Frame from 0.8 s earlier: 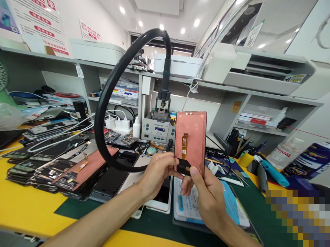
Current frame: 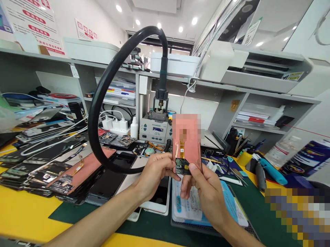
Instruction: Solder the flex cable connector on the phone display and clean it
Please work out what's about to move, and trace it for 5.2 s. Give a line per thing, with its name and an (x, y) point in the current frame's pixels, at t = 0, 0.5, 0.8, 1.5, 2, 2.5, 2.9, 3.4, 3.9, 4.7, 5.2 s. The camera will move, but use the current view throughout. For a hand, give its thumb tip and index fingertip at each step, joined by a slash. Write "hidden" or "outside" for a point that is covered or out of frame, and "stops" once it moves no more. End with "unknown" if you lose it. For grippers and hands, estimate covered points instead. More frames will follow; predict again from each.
copper-backed phone display with flex cable: (187, 145) (186, 146) (186, 146) (185, 145) (184, 145) (181, 147) (180, 147) (181, 146) (181, 145) (180, 143) (177, 142)
left hand: (176, 165)/(179, 170) (176, 166)/(181, 168) (180, 171)/(185, 167) (182, 172)/(184, 166) (182, 173)/(185, 165) (180, 173)/(181, 167) (178, 171)/(177, 167) (185, 171)/(182, 167) (189, 170)/(184, 168) (186, 162)/(183, 165) (188, 165)/(185, 168)

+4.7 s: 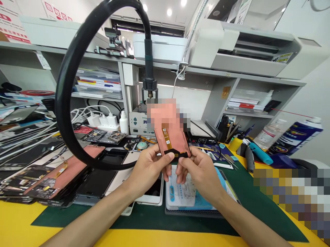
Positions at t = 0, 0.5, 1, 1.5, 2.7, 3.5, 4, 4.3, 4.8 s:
left hand: (176, 153)/(173, 156) (177, 155)/(175, 158) (177, 155)/(175, 159) (178, 157)/(175, 163) (171, 158)/(168, 166) (176, 167)/(175, 163) (179, 165)/(177, 163) (178, 165)/(180, 163) (172, 150)/(176, 167)

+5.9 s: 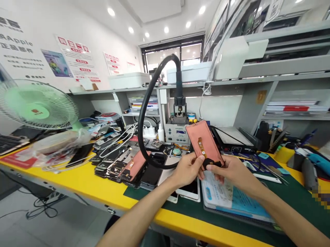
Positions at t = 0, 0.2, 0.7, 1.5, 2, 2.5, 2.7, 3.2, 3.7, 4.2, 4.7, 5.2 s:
copper-backed phone display with flex cable: (204, 144) (208, 142) (196, 167) (142, 166) (145, 162) (143, 166) stops
small white cleaning wipe: hidden hidden (225, 191) (219, 185) (218, 183) (216, 183) (217, 184) (217, 180) (218, 174) (224, 156) stops
left hand: (206, 155)/(204, 164) (206, 156)/(204, 153) (216, 188)/(190, 163) (137, 174)/(127, 170) (142, 168)/(129, 168) (136, 167)/(130, 165) (129, 171)/(130, 166) (127, 178)/(129, 168) unknown
right hand: (207, 164)/(212, 168) (208, 164)/(213, 168) (208, 184)/(207, 183) (211, 180)/(209, 179) (211, 177)/(208, 178) (209, 177)/(207, 178) (209, 177)/(207, 178) (210, 173)/(207, 175) (212, 166)/(216, 174) (227, 152)/(238, 168) (225, 154)/(236, 169) (222, 156)/(233, 171)

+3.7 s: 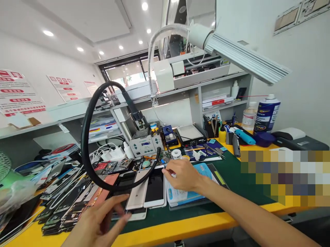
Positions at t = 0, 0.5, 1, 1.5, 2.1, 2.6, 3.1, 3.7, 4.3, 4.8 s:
white smartphone with pale gold back: (139, 190) (139, 190) (139, 190) (139, 190) (139, 190) (139, 190) (140, 189) (140, 194) (140, 197) (139, 203)
small white cleaning wipe: (172, 174) (172, 157) (172, 157) (172, 157) (171, 157) (171, 158) (169, 163) (168, 164) stops
right hand: (165, 170)/(171, 175) (173, 153)/(182, 163) (173, 155)/(182, 165) (171, 157)/(180, 167) (170, 160)/(180, 169) (169, 161)/(179, 170) (168, 163)/(178, 171) (168, 165)/(178, 171) stops

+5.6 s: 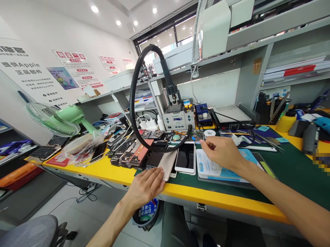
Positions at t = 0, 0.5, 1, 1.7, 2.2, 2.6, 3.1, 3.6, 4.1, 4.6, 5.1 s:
white smartphone with pale gold back: (167, 165) (153, 159) (146, 169) (192, 157) (209, 137) (213, 139) (215, 144) (213, 140) (211, 140) (210, 141) (206, 144)
left hand: (162, 181)/(168, 174) (140, 172)/(140, 167) (130, 170)/(132, 170) (173, 162)/(173, 165) (215, 146)/(196, 127) (221, 142)/(213, 119) (219, 152)/(215, 129) (215, 149)/(214, 130) (213, 145)/(217, 129) (207, 142)/(218, 133) (199, 130)/(206, 127)
right hand: (202, 142)/(213, 151) (202, 142)/(213, 151) (202, 143)/(212, 151) (200, 138)/(198, 144) (213, 123)/(212, 130) (217, 119)/(213, 128) (220, 126)/(213, 125) (222, 121)/(216, 125) (222, 121)/(219, 126) (220, 126)/(222, 128) (220, 128)/(217, 129)

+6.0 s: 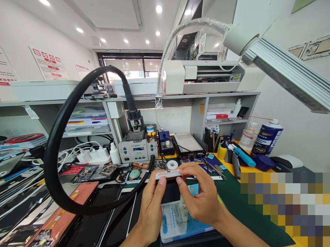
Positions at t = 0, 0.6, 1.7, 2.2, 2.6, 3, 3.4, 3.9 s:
white smartphone with pale gold back: (170, 186) (168, 190) (172, 197) (173, 197) (172, 194) (172, 194) (174, 198) (176, 204)
left hand: (163, 177)/(169, 169) (174, 186)/(173, 178) (179, 195)/(175, 186) (178, 196)/(175, 187) (178, 193)/(174, 183) (177, 193)/(175, 182) (179, 200)/(177, 184) (179, 205)/(176, 187)
right hand: (181, 181)/(179, 175) (185, 184)/(183, 181) (188, 192)/(191, 192) (189, 194)/(191, 194) (187, 189)/(185, 187) (187, 191)/(182, 186) (182, 200)/(180, 195) (184, 201)/(182, 199)

